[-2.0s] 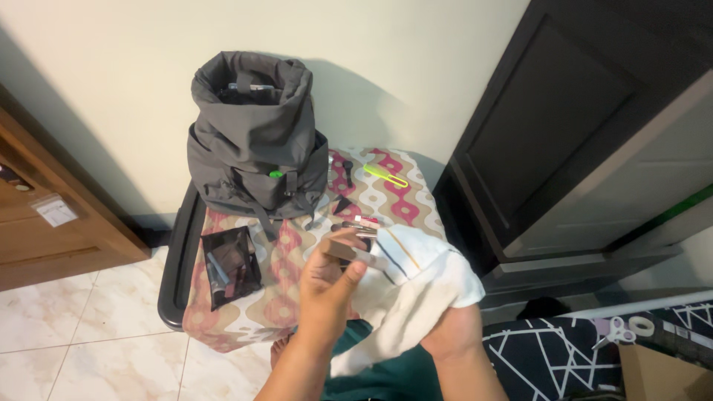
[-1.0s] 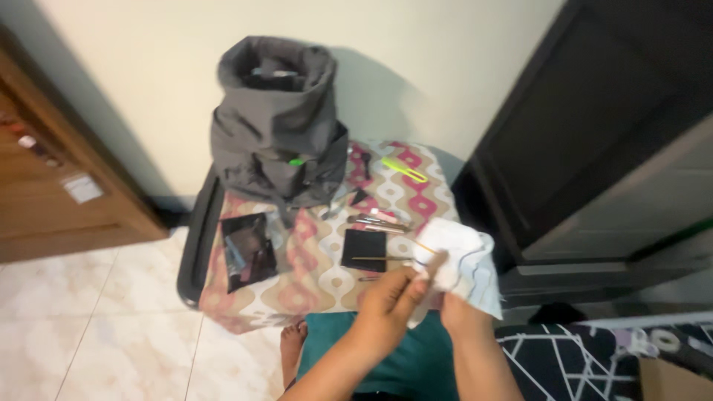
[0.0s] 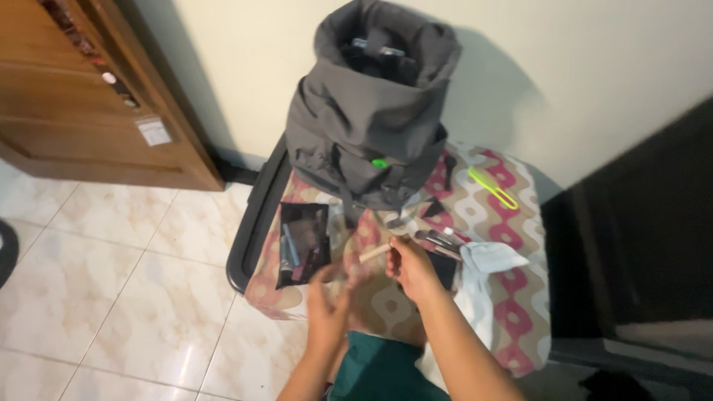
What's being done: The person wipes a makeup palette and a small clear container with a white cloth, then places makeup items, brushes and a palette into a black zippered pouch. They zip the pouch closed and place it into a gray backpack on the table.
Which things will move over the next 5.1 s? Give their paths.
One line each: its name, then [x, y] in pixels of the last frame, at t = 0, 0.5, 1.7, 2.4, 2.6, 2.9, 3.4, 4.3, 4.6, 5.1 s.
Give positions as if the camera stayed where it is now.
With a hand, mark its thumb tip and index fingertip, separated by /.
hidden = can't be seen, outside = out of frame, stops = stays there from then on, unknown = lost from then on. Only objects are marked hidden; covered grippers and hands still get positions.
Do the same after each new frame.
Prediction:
beige concealer tube: [375, 253] [327, 246] [334, 250] [340, 246] [317, 260] [313, 260] hidden hidden [325, 234] [325, 234]
left hand: [349, 286]/[332, 268] [322, 272]/[274, 238] [321, 273]/[276, 241] [321, 272]/[276, 240] [322, 272]/[275, 240] [323, 272]/[275, 241] [316, 275]/[276, 242] [310, 260]/[284, 236] [319, 248]/[287, 219] [309, 251]/[283, 227]
right hand: [394, 240]/[391, 247] [340, 230]/[337, 237] [344, 234]/[355, 231] [335, 245]/[344, 241] [330, 242]/[334, 235] [323, 245]/[323, 237] [314, 258]/[318, 241] [309, 261]/[309, 237] [329, 262]/[321, 245] [315, 258]/[327, 252]

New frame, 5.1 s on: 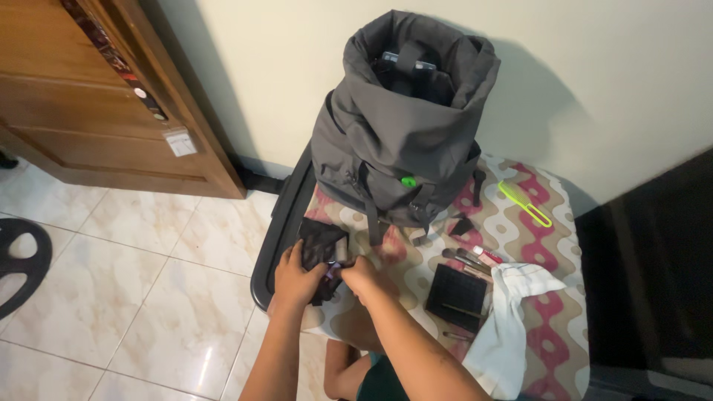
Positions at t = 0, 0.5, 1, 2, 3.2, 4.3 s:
beige concealer tube: [342, 248] [346, 242] [347, 256] [352, 297] [354, 284] hidden
black mesh zippered pouch: [322, 258] [318, 258] [324, 264] [361, 288] [358, 293] [363, 295]
left hand: [325, 266]/[299, 240] [322, 263]/[307, 238] [303, 260]/[307, 242] [339, 291]/[337, 273] [346, 297]/[341, 279] [352, 303]/[347, 282]
right hand: [332, 273]/[343, 266] [340, 265]/[350, 246] [334, 252]/[339, 240] [351, 311]/[361, 297] [375, 306]/[367, 280] [362, 280]/[363, 267]

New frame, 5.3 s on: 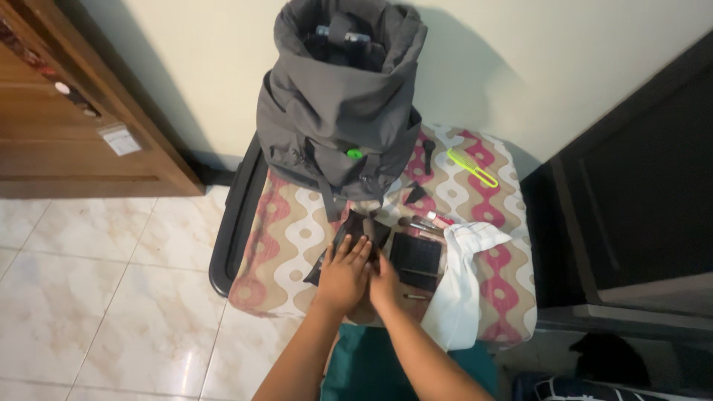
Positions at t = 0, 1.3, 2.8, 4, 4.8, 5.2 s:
white cloth: [459, 278] [459, 278] [459, 278] [494, 285] [710, 362] [564, 335]
pair of thin makeup brushes: [417, 283] [417, 283] [417, 283] [440, 270] [440, 299] [481, 278]
left hand: [367, 268]/[369, 244] [344, 268]/[352, 249] [347, 297]/[303, 256] [415, 285]/[426, 262] [440, 305]/[444, 292] [498, 302]/[507, 309]
right hand: [369, 264]/[376, 247] [375, 245]/[384, 235] [351, 276]/[359, 247] [543, 274]/[528, 256] outside [604, 322]/[558, 296]

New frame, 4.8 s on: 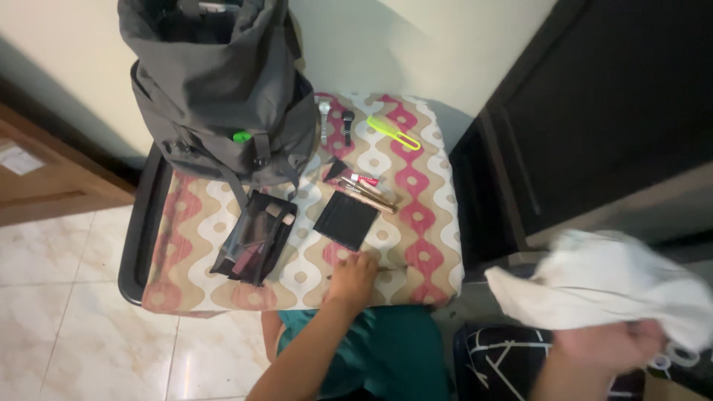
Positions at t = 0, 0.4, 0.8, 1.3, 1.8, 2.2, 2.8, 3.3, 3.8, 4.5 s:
white cloth: [602, 287] [462, 288] [368, 253] [400, 280] [350, 322] [399, 290] [400, 255] stops
pair of thin makeup brushes: [379, 270] [397, 250] [363, 268] [306, 298] [294, 279] [286, 269] [304, 264] [317, 231] [292, 234] [276, 223]
left hand: [369, 276]/[372, 263] [398, 266]/[410, 271] [375, 300]/[382, 290] [313, 293]/[325, 275] [282, 272]/[293, 251] [291, 276]/[305, 267] [310, 276]/[325, 286] [262, 273]/[238, 269] [251, 267]/[242, 268] [242, 253]/[241, 239]
right hand: [646, 309]/[619, 265] [492, 268]/[455, 250] [396, 248]/[389, 231] [386, 245]/[366, 243] [342, 337]/[339, 297] [420, 246]/[415, 221] [304, 259]/[305, 262] [325, 225]/[324, 229] [292, 234]/[292, 238] [275, 228]/[269, 234]

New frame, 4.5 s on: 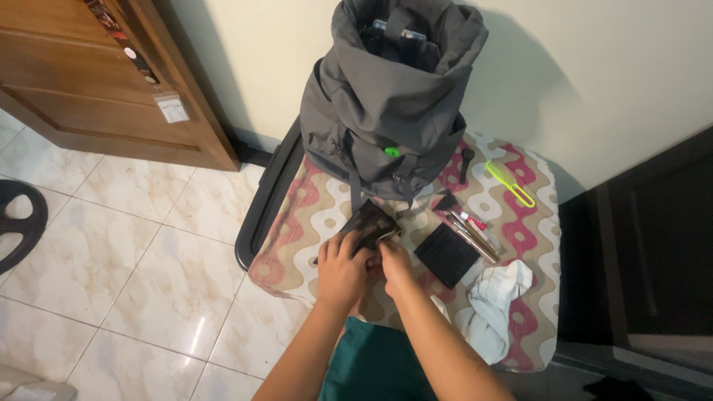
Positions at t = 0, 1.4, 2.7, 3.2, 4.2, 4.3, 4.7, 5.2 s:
beige concealer tube: hidden hidden hidden hidden hidden hidden [399, 233] [367, 211]
left hand: [364, 261]/[367, 248] [366, 262]/[375, 234] [353, 253]/[368, 221] [352, 252]/[365, 222] [359, 277]/[353, 243] [360, 277]/[349, 242] [377, 261]/[363, 221] [357, 244]/[362, 224]
right hand: [379, 242]/[371, 245] [374, 235]/[377, 235] [360, 241]/[364, 239] [364, 231]/[366, 236] [371, 248]/[370, 242] [389, 250]/[390, 238] [400, 245]/[408, 234] [379, 221]/[388, 215]

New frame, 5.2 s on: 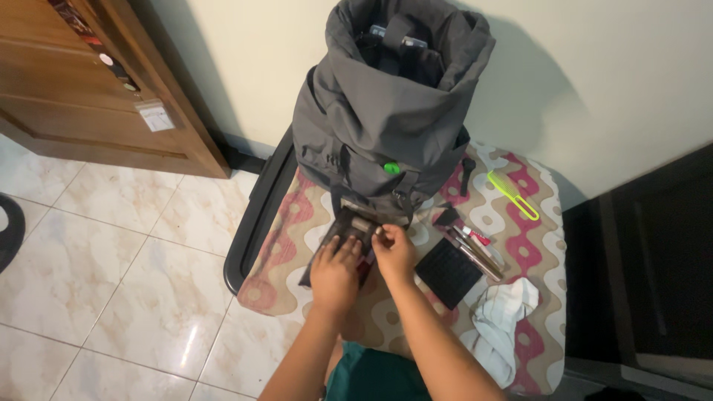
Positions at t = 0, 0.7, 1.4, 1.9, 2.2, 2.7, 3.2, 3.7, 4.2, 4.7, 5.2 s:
white cloth: [500, 325] [500, 325] [500, 325] [500, 325] [500, 325] outside outside outside outside outside outside
slim rose-gold makeup tube: [477, 260] [477, 260] [471, 251] [482, 270] [453, 309] [479, 364] outside outside outside outside outside
left hand: [353, 263]/[358, 243] [357, 263]/[350, 235] [366, 293]/[361, 255] [432, 314]/[422, 282] [442, 299]/[450, 294] [476, 342]/[471, 326] outside/[489, 386] outside outside/[510, 394] [440, 373]/[473, 357] outside/[480, 391]
right hand: [375, 237]/[385, 229] [379, 262]/[380, 247] [469, 267]/[476, 252] [469, 275]/[468, 272] [487, 303]/[476, 291] [479, 360]/[504, 321] [527, 323]/[501, 316] [489, 348]/[492, 345] [505, 364]/[478, 346] outside [490, 330]/[469, 322]

